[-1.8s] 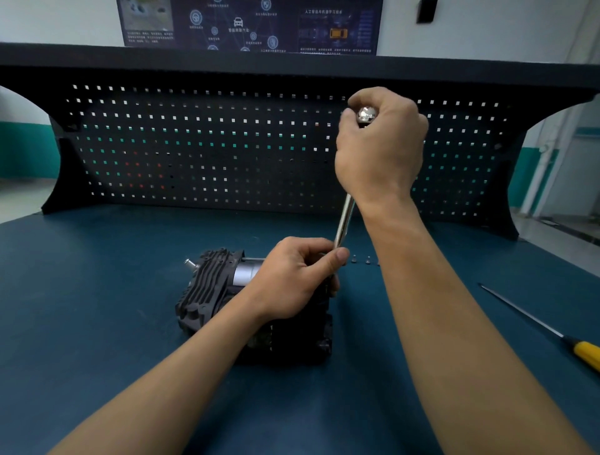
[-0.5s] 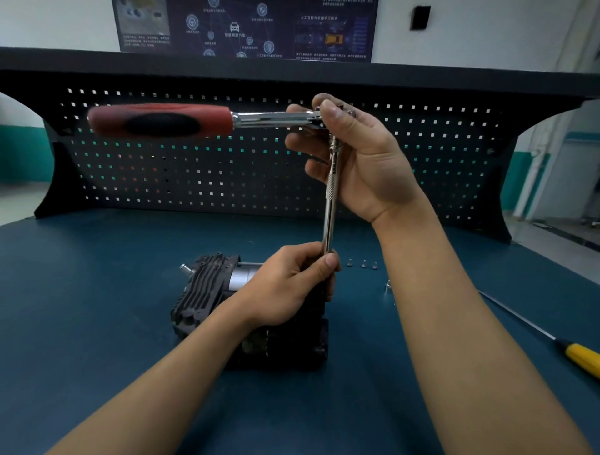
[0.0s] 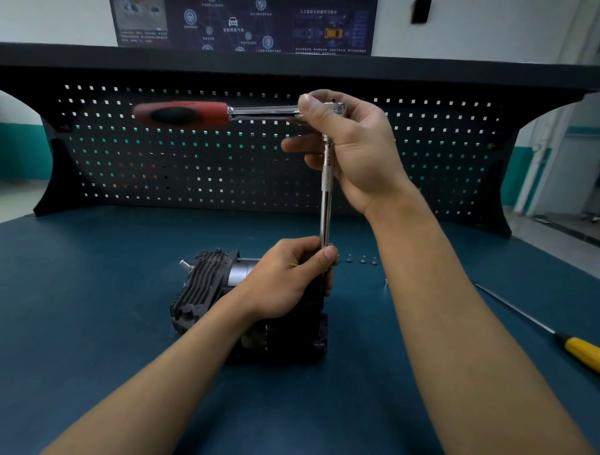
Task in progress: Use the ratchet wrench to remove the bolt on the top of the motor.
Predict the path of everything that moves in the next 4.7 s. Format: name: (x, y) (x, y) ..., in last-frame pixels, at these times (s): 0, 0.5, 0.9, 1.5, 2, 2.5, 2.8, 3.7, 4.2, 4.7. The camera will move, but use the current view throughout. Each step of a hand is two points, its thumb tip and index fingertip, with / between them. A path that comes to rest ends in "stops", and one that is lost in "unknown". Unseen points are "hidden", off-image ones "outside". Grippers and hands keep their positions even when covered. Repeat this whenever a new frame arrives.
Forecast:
ratchet wrench with red handle and extension bar: (328, 145) (341, 144) (337, 143) (330, 146) (330, 142) (336, 143) (342, 143) (339, 146) (335, 144) (337, 141)
left hand: (334, 249)/(331, 268) (337, 248)/(329, 269) (337, 246)/(330, 270) (320, 234)/(340, 250) (328, 242)/(334, 263) (329, 240)/(333, 262) (332, 240)/(334, 263) (332, 246)/(336, 261) (334, 250)/(339, 259) (338, 248)/(335, 259)
right hand: (304, 100)/(304, 103) (320, 110)/(334, 108) (319, 105)/(330, 104) (319, 108)/(320, 106) (324, 97)/(310, 105) (321, 101)/(321, 112) (321, 109)/(329, 106) (321, 110)/(328, 108) (319, 109)/(324, 106) (313, 116)/(322, 114)

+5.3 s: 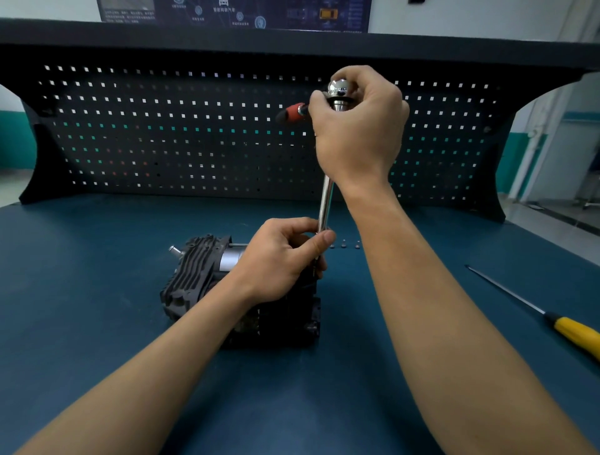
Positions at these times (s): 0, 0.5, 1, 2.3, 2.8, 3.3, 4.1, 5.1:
ratchet wrench with red handle and extension bar: (338, 122) (336, 125) (330, 123) (346, 126) (339, 126) (325, 122) (341, 121) (337, 122)
left hand: (331, 233)/(329, 242) (330, 240)/(329, 243) (329, 235)/(327, 245) (332, 234)/(329, 248) (324, 229)/(331, 241) (324, 231)/(326, 246) (330, 234)/(329, 245) (324, 262)/(324, 251)
right hand: (317, 90)/(323, 88) (310, 93)/(324, 85) (312, 76)/(302, 86) (327, 99)/(335, 93) (332, 87)/(329, 94) (317, 76)/(309, 82) (321, 81)/(334, 76) (324, 79)/(324, 85)

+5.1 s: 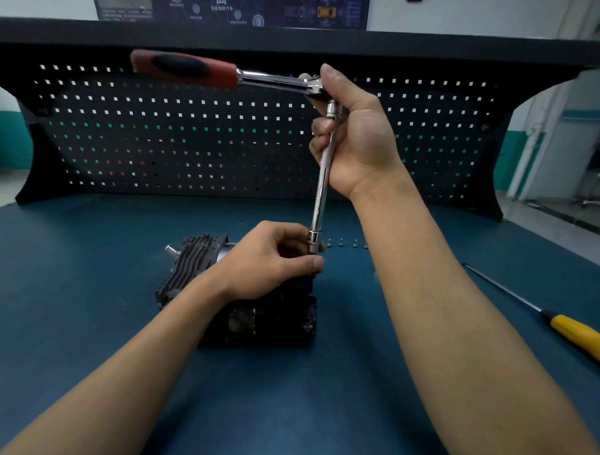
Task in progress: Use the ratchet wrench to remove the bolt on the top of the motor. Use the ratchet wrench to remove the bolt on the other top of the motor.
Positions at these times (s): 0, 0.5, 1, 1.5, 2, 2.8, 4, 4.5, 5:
ratchet wrench with red handle and extension bar: (332, 120) (372, 113) (407, 109) (431, 108) (460, 129) (450, 131) (348, 113) (294, 118) (293, 113)
long metal bolt: hidden hidden (315, 264) hidden hidden hidden (330, 243) stops
left hand: (320, 261)/(320, 250) (312, 267)/(320, 250) (317, 260)/(311, 246) (337, 217)/(336, 208) (340, 248)/(350, 248) (339, 251)/(354, 245) (281, 218)/(292, 232) (288, 231)/(304, 236) (288, 232)/(304, 236)
right hand: (318, 77)/(318, 83) (356, 73)/(364, 74) (386, 68)/(405, 71) (410, 73)/(427, 74) (451, 91)/(458, 95) (444, 95)/(445, 101) (327, 46)/(339, 38) (267, 79)/(274, 72) (263, 71)/(269, 67)

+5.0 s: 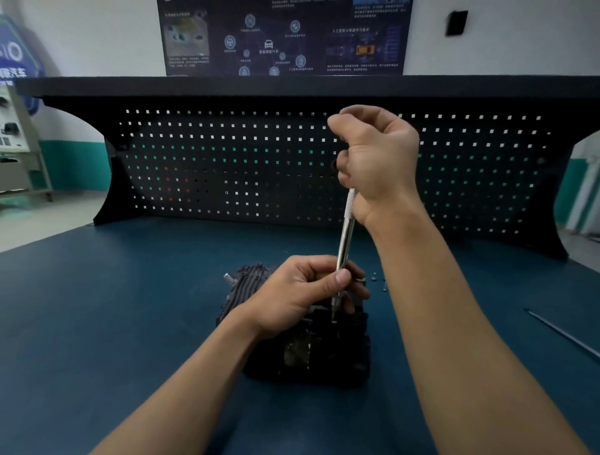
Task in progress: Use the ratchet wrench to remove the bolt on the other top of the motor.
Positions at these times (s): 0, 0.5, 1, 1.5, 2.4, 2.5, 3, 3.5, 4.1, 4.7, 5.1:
ratchet wrench with red handle and extension bar: (358, 161) (346, 168) (343, 170) (356, 174) (345, 170) (343, 173) (345, 172) (345, 171) (334, 173) (354, 170) (321, 173)
long metal bolt: (334, 323) (334, 323) (336, 323) (338, 322) (341, 321) (340, 322) (336, 323) (338, 324) stops
left hand: (348, 271)/(362, 275) (354, 273)/(358, 283) (355, 273)/(356, 284) (346, 259)/(362, 282) (348, 256)/(355, 287) (347, 259)/(355, 288) (349, 263)/(349, 290) (350, 260)/(354, 293) (351, 257)/(353, 293) (355, 259)/(360, 292) (346, 257)/(352, 294)
right hand: (331, 125)/(338, 122) (329, 120)/(320, 118) (319, 151)/(328, 173) (326, 141)/(327, 148) (333, 132)/(310, 140) (322, 136)/(308, 146) (334, 151)/(337, 167) (315, 151)/(322, 165) (299, 145)/(301, 141) (353, 113)/(320, 120) (287, 141)/(286, 139)

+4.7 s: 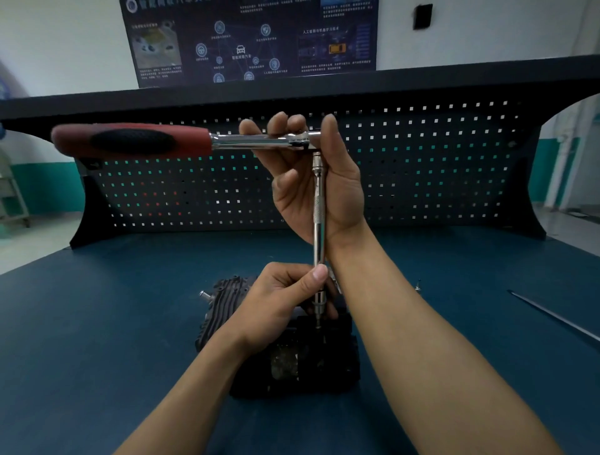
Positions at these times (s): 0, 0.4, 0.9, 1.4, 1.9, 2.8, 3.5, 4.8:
ratchet wrench with red handle and extension bar: (318, 171) (286, 177) (292, 174) (322, 175) (315, 173) (297, 175) (327, 172) (315, 170)
left hand: (329, 261)/(339, 294) (320, 260)/(331, 296) (318, 258)/(330, 292) (326, 257)/(336, 296) (316, 251)/(337, 292) (319, 253)/(334, 293) (335, 256)/(340, 297) (324, 275)/(335, 266)
right hand: (308, 113)/(277, 122) (249, 147)/(246, 145) (262, 146)/(269, 153) (301, 152)/(304, 161) (285, 138)/(282, 142) (277, 127)/(260, 138) (312, 146)/(316, 147) (298, 122)/(274, 125)

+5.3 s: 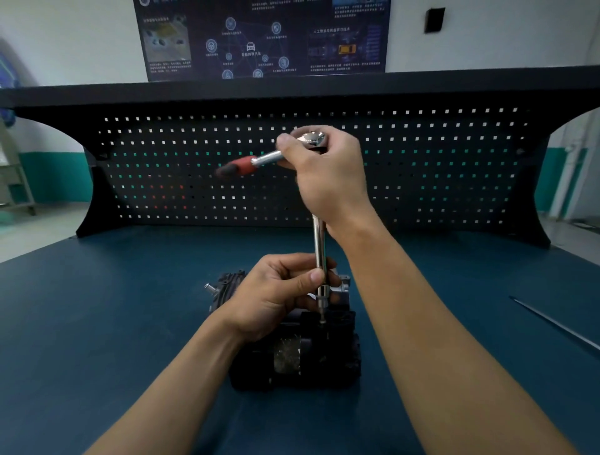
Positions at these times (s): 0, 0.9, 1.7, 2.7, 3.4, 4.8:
ratchet wrench with red handle and extension bar: (316, 167) (321, 167) (328, 166) (340, 168) (320, 172) (334, 169)
left hand: (330, 271)/(339, 264) (335, 274)/(342, 262) (336, 273)/(347, 261) (336, 274)/(345, 276) stops
right hand: (283, 136)/(286, 143) (287, 137)/(291, 141) (316, 123)/(285, 121) (326, 143)/(330, 127) (298, 134)/(292, 126) (315, 138)/(322, 142)

